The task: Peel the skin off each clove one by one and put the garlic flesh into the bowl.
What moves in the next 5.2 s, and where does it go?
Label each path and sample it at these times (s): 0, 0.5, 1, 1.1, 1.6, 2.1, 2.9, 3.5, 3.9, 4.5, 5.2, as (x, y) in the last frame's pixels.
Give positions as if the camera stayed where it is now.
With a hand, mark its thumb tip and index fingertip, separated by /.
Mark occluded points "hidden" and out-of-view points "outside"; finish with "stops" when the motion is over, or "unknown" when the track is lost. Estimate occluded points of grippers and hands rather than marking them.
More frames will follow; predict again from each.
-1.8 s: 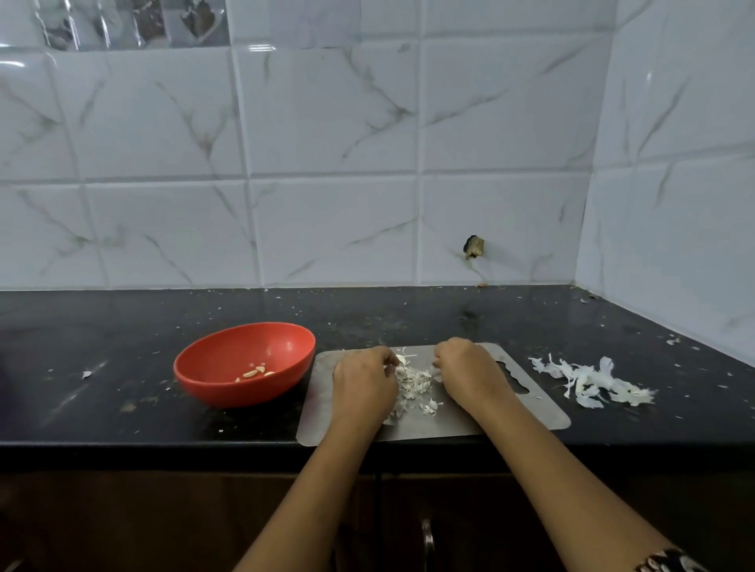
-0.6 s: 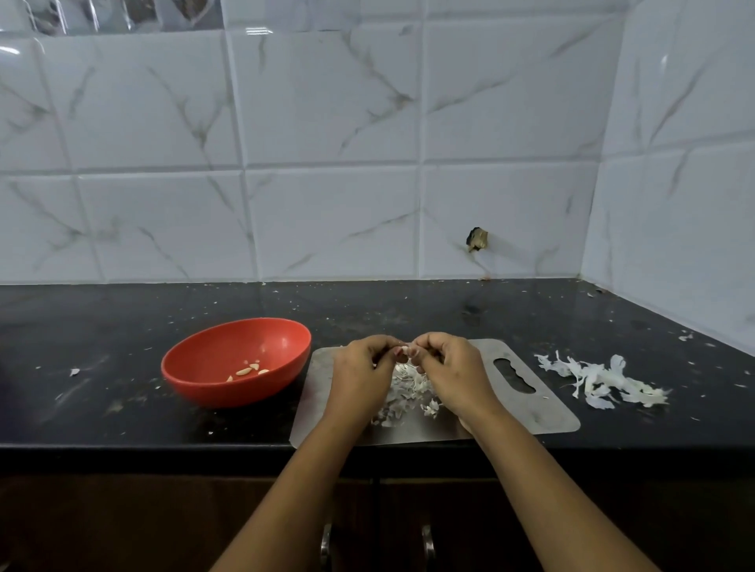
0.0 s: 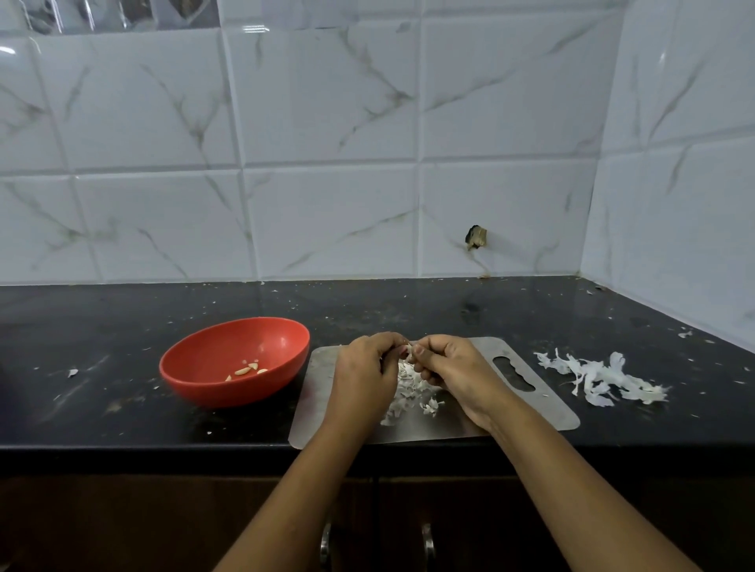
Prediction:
garlic clove: (409, 349) (407, 350) (390, 349) (390, 349) (401, 350) (403, 354) (398, 355) (402, 356) (401, 357) (401, 356) (413, 356)
left hand: (396, 346)/(408, 346) (401, 341)/(397, 368) (390, 335)/(382, 362) (390, 336)/(384, 362) (391, 349)/(404, 360) (394, 355)/(402, 375) (398, 363)/(401, 358) (398, 358)/(408, 365) (399, 363)/(409, 369) (393, 360)/(401, 366) (412, 358)/(413, 359)
right hand: (409, 348)/(403, 360) (405, 355)/(402, 364) (407, 355)/(400, 365) (405, 354)/(398, 364) (413, 348)/(403, 351) (416, 354)/(415, 358) (404, 353)/(397, 349) (408, 356)/(398, 352) (405, 359)/(402, 358) (410, 353)/(400, 349) (410, 356)/(417, 335)

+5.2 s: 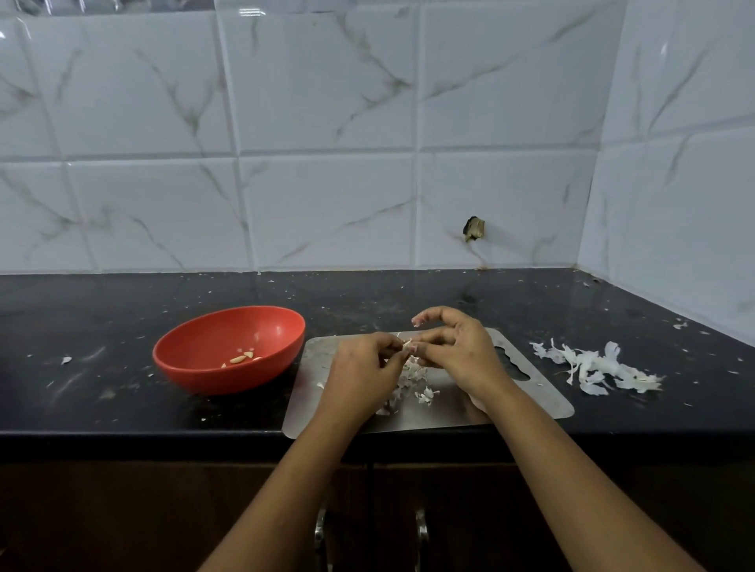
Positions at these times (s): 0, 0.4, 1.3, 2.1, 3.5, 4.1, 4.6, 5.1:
left hand: (408, 347)/(409, 347) (403, 348)/(398, 349) (396, 345)/(401, 341) (401, 339)/(403, 339) (391, 346)/(404, 352) (403, 345)/(403, 345) stops
right hand: (406, 344)/(413, 324) (407, 343)/(414, 324) (410, 340)/(425, 316) (402, 346)/(411, 302) (415, 338)/(426, 306) (409, 346)/(416, 317) stops

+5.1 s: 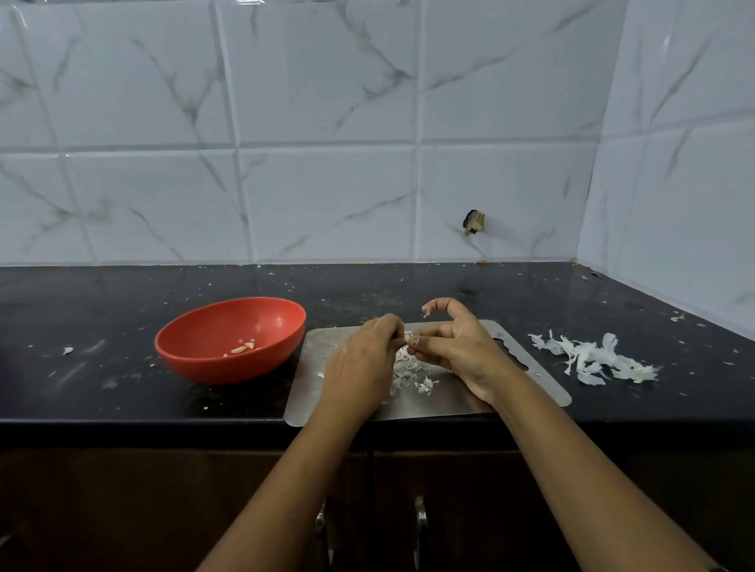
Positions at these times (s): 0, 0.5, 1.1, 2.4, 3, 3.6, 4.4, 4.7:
garlic clove: (409, 337) (414, 333) (405, 338) (405, 344) (405, 331) (394, 332) (402, 332) (402, 331)
left hand: (401, 333)/(400, 336) (391, 356)/(403, 348) (395, 335)/(399, 342) (393, 348)/(393, 367) (395, 331)/(410, 339) (385, 328)/(399, 332) (396, 328)/(394, 334) (396, 334)/(405, 348)
right hand: (409, 340)/(420, 312) (417, 334)/(432, 309) (405, 337)/(422, 315) (411, 340)/(429, 317) (416, 329)/(440, 306) (408, 337)/(410, 335) (405, 337)/(401, 330) (408, 331)/(405, 328)

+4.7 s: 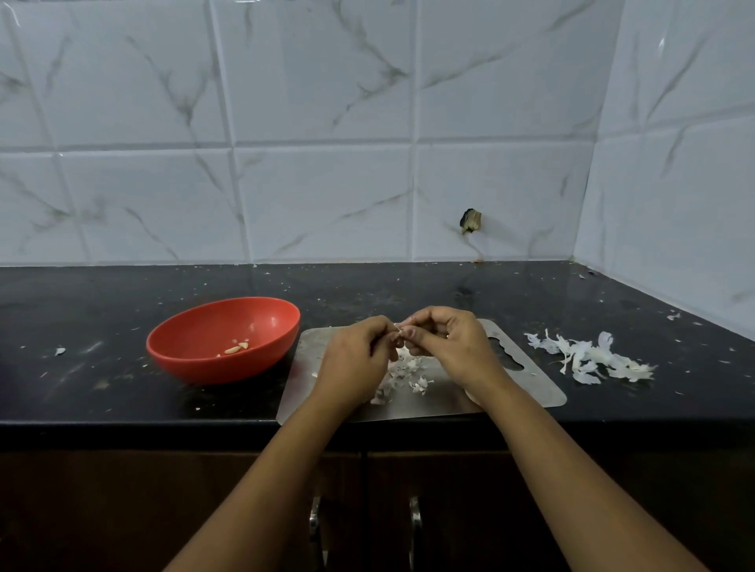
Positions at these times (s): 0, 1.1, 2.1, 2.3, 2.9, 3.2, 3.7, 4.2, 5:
garlic clove: (396, 330) (398, 334) (400, 329) (401, 327) (406, 330) (411, 335) (410, 339) (407, 341) (416, 340)
left hand: (391, 334)/(399, 348) (398, 338)/(398, 350) (388, 336)/(391, 344) (397, 330)/(397, 331) (397, 332)/(401, 339) (402, 336)/(403, 342) (411, 341)/(404, 337) (400, 342)/(400, 339) (387, 339)/(379, 343)
right hand: (403, 330)/(399, 327) (402, 337)/(397, 329) (406, 328)/(417, 307) (404, 327)/(417, 302) (410, 329)/(428, 304) (412, 335)/(435, 308) (413, 340)/(434, 311) (410, 337)/(431, 308) (414, 333)/(423, 312)

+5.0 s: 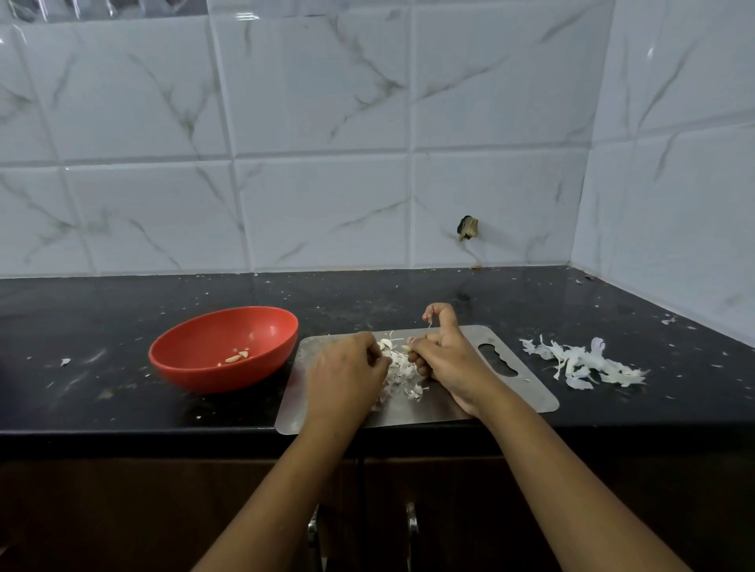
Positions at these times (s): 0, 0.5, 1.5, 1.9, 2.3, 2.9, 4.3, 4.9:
garlic clove: (412, 347) (375, 320) (250, 358) stops
left hand: (383, 347)/(375, 350) (338, 347)/(333, 347) (335, 354)/(340, 350) (324, 360)/(343, 344) (315, 364)/(343, 341) (347, 340)/(361, 327) (376, 345)/(384, 345) (379, 342)/(385, 337)
right hand: (410, 341)/(418, 320) (379, 308)/(390, 290) (293, 296)/(295, 273) (375, 310)/(378, 323) (400, 335)/(396, 336) (403, 331)/(389, 327) (423, 335)/(394, 321) (424, 337)/(403, 318)

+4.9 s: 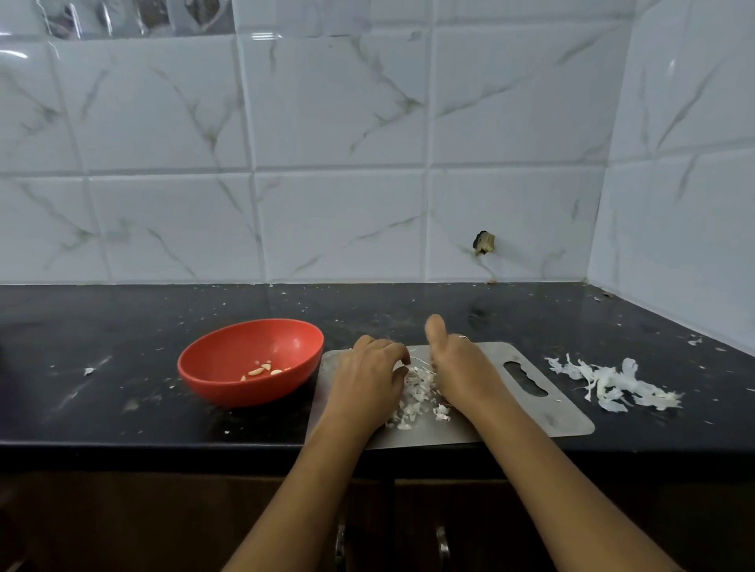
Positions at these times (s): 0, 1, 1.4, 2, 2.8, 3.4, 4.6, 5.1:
left hand: (406, 359)/(411, 353) (411, 360)/(409, 340) (405, 384)/(409, 356) (397, 353)/(403, 364) (400, 371)/(403, 368) (402, 366)/(402, 364) (403, 361)/(407, 371) (402, 363)/(409, 372)
right hand: (450, 355)/(430, 334) (415, 344)/(437, 327) (415, 350)/(437, 328) (406, 358)/(434, 334) (425, 347)/(426, 337) (423, 354)/(412, 356) (404, 353)/(399, 352) (408, 350)/(403, 363)

